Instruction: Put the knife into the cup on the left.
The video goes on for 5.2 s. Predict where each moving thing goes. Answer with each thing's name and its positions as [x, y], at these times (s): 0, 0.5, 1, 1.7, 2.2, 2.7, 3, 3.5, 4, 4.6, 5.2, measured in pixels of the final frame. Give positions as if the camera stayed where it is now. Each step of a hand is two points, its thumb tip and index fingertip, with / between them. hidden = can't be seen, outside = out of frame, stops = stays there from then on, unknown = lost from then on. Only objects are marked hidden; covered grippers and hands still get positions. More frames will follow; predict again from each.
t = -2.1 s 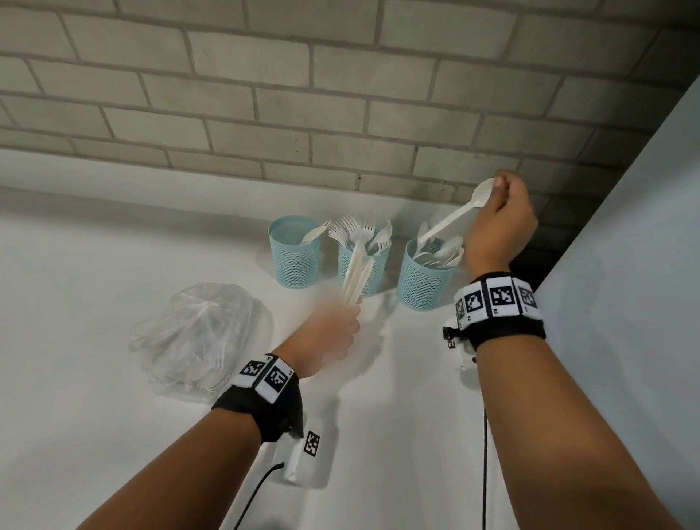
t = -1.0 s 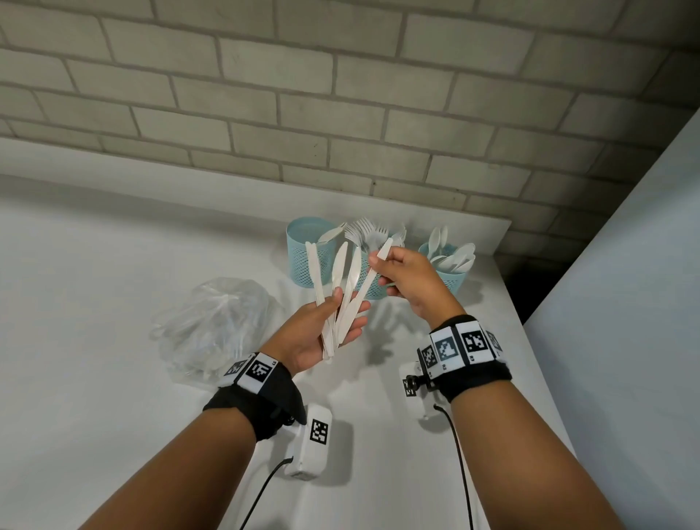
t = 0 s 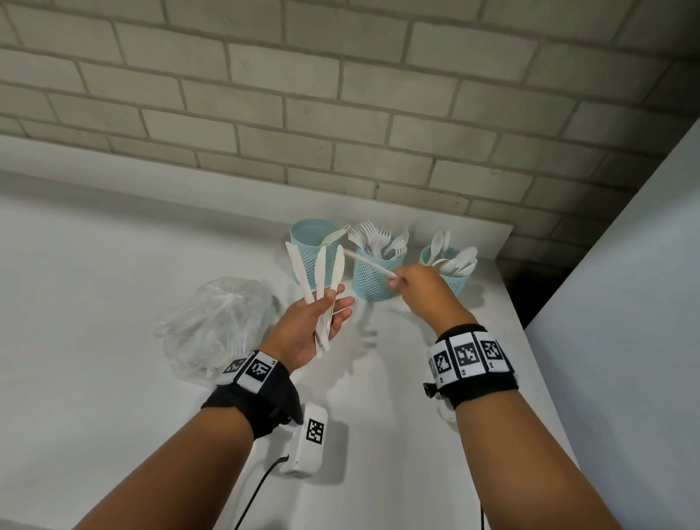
bunch of white plastic knives: [320, 295] [341, 297] [351, 291] [367, 287] [397, 280] [376, 283] [386, 281] [368, 281] [348, 273] [349, 268] [334, 196]
left hand: [335, 289]/[345, 287] [351, 288]/[364, 304] [355, 291]/[370, 297] [358, 298]/[372, 304] [342, 281]/[357, 298] [346, 291]/[363, 294] [342, 286]/[366, 305] [332, 277]/[348, 316] [320, 298]/[350, 309] [315, 294]/[332, 305] [263, 319]/[213, 287]
right hand: [393, 279]/[388, 288] [356, 275]/[350, 272] [373, 264]/[368, 273] [371, 265]/[375, 273] [391, 257]/[388, 258] [363, 274]/[371, 278] [383, 264]/[377, 262] [343, 267]/[346, 277] [331, 258]/[331, 260] [333, 257]/[329, 264] [323, 190]/[323, 190]

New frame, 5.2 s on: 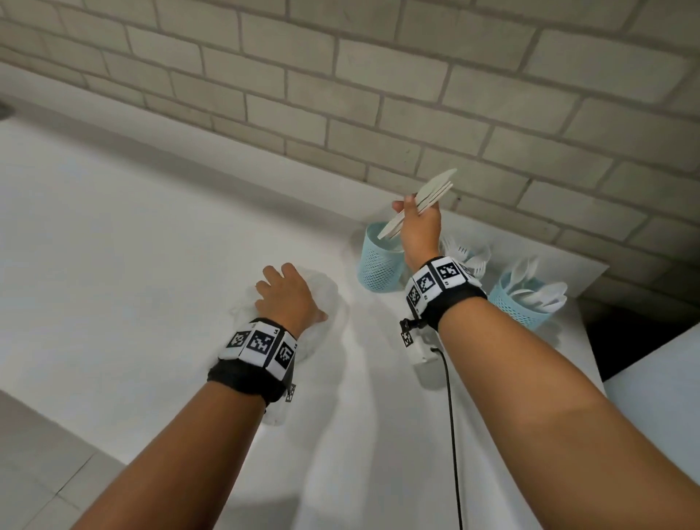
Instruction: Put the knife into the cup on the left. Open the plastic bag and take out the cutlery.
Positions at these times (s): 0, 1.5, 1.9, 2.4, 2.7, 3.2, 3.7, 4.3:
bunch of white plastic knives: [419, 203] [417, 246] stops
clear plastic cutlery bag: [290, 317] [455, 384] [454, 388] [454, 385] [449, 381] [449, 384] [450, 375] [453, 381]
left hand: [328, 314]/[287, 273] [469, 365]/[469, 319] [468, 351]/[460, 317] [458, 350]/[460, 340] [462, 344]/[462, 329] [461, 350]/[444, 329] [447, 338]/[434, 330] [461, 317]/[452, 319]
right hand: [410, 195]/[410, 195] [461, 326]/[461, 327] [463, 323]/[469, 323] [512, 295]/[529, 295] [460, 365]/[456, 344] [453, 346]/[458, 337] [472, 340]/[481, 339] [462, 331]/[470, 324]

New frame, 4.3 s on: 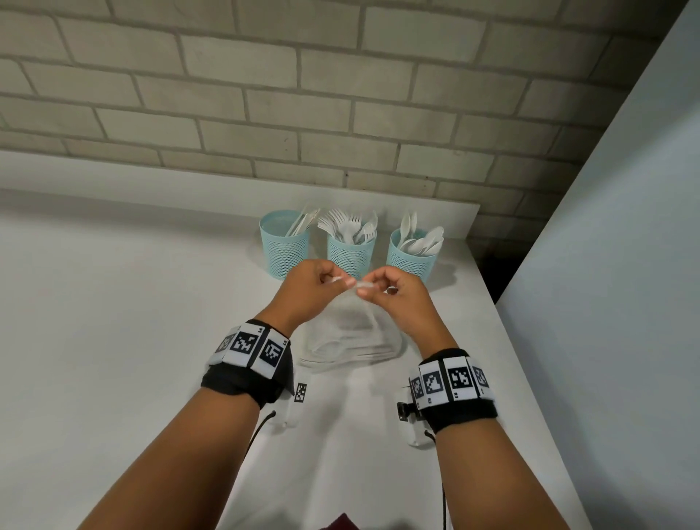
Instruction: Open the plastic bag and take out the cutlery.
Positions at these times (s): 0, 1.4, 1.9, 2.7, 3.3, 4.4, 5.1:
clear plastic cutlery bag: [350, 332] [348, 333] [351, 330] [344, 331] [340, 336] [335, 321] [335, 322]
left hand: [354, 277]/[349, 281] [337, 268]/[337, 267] [332, 285]/[318, 300] [285, 273]/[288, 276] [322, 300]/[299, 306] [315, 295]/[302, 293] [283, 317]/[280, 298]
right hand: [358, 288]/[363, 280] [352, 278]/[349, 277] [363, 271]/[368, 275] [389, 297]/[384, 290] [359, 312]/[378, 312] [347, 290]/[362, 282] [386, 308]/[383, 300]

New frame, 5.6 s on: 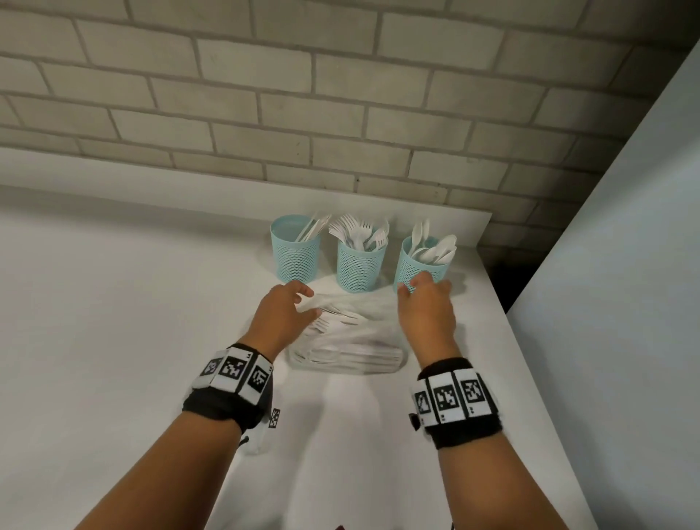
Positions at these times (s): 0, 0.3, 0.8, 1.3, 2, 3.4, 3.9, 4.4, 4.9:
clear plastic cutlery bag: [350, 334] [347, 334] [344, 341] [344, 340] [338, 336] [332, 343] [337, 341] [343, 344] [336, 347]
bunch of white plastic forks: hidden hidden hidden hidden hidden hidden hidden [343, 303] [359, 274]
bunch of white plastic spoons: hidden hidden hidden hidden hidden hidden hidden [341, 298] [360, 273]
left hand: [319, 305]/[309, 292] [310, 286]/[308, 300] [285, 302]/[288, 307] [298, 332]/[301, 314] [308, 325]/[313, 293] [321, 320]/[324, 295] [320, 320]/[329, 295] [305, 308]/[308, 283] [357, 288]/[354, 271]
right hand: [400, 284]/[414, 282] [400, 318]/[397, 320] [400, 325]/[392, 314] [390, 326]/[369, 300] [347, 328]/[345, 320] [333, 339]/[335, 332] [341, 346]/[341, 331] [343, 327]/[339, 309] [354, 258]/[345, 257]

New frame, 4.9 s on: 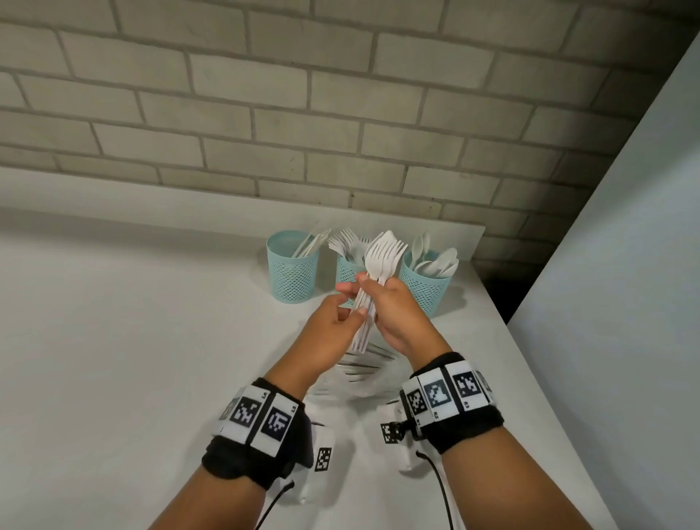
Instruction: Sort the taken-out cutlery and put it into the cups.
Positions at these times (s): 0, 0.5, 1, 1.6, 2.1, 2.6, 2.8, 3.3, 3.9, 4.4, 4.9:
bunch of white plastic forks: [373, 288] [349, 316] [351, 317] [350, 304] [375, 215] [344, 238] stops
bunch of white plastic spoons: [366, 288] [331, 312] [325, 308] [312, 307] [309, 299] [303, 302] [301, 300] [309, 305] [310, 299] [312, 289] [311, 277]
white plastic fork: hidden hidden hidden [331, 306] [327, 300] [327, 300] [324, 298] [348, 298] [353, 288] [374, 259] [382, 227]
left hand: [365, 304]/[359, 287] [357, 318]/[372, 325] [358, 323]/[363, 316] [338, 303]/[350, 310] [324, 293]/[341, 301] [326, 297]/[332, 296] [323, 295]/[331, 295] [331, 309]/[346, 307] [332, 298]/[325, 319] [313, 286]/[327, 294] [310, 272]/[325, 275]
right hand: [359, 273]/[350, 272] [343, 292]/[317, 300] [336, 292]/[379, 263] [355, 273]/[347, 284] [383, 207]/[380, 202] [365, 212]/[363, 203] [326, 236]/[335, 229] [367, 257]/[343, 274] [332, 260]/[331, 265] [384, 222]/[383, 224] [379, 210]/[378, 199]

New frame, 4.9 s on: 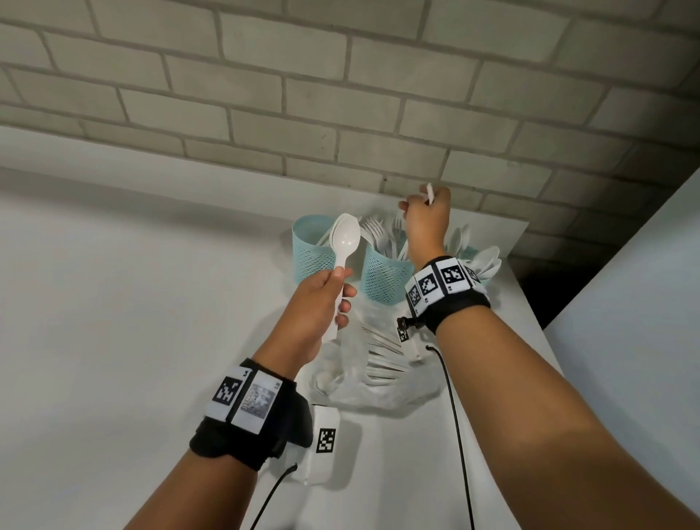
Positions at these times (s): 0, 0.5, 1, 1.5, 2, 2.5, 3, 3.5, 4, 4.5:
clear plastic cutlery bag: [372, 365] [372, 365] [372, 365] [372, 365] [372, 365] [372, 365] [372, 365] [372, 365] [392, 355] [387, 358]
bunch of white plastic spoons: [339, 271] [331, 268] [343, 289] [348, 294] [368, 280] [356, 259] [351, 256] [515, 184] [495, 222] [462, 261]
left hand: [339, 266]/[354, 269] [346, 265]/[350, 273] [357, 283]/[373, 286] [363, 293]/[381, 289] [360, 283]/[383, 304] [337, 276]/[358, 294] [319, 279]/[357, 285] [378, 313]/[363, 298] [323, 320]/[349, 318] [335, 326]/[343, 308]
right hand: [416, 199]/[416, 187] [389, 203]/[389, 184] [361, 245]/[366, 235] [363, 260]/[358, 251] [370, 248]/[380, 229] [338, 243]/[336, 241] [329, 238]/[327, 238] [499, 166]/[486, 182] [480, 197]/[488, 201] [479, 205]/[507, 189]

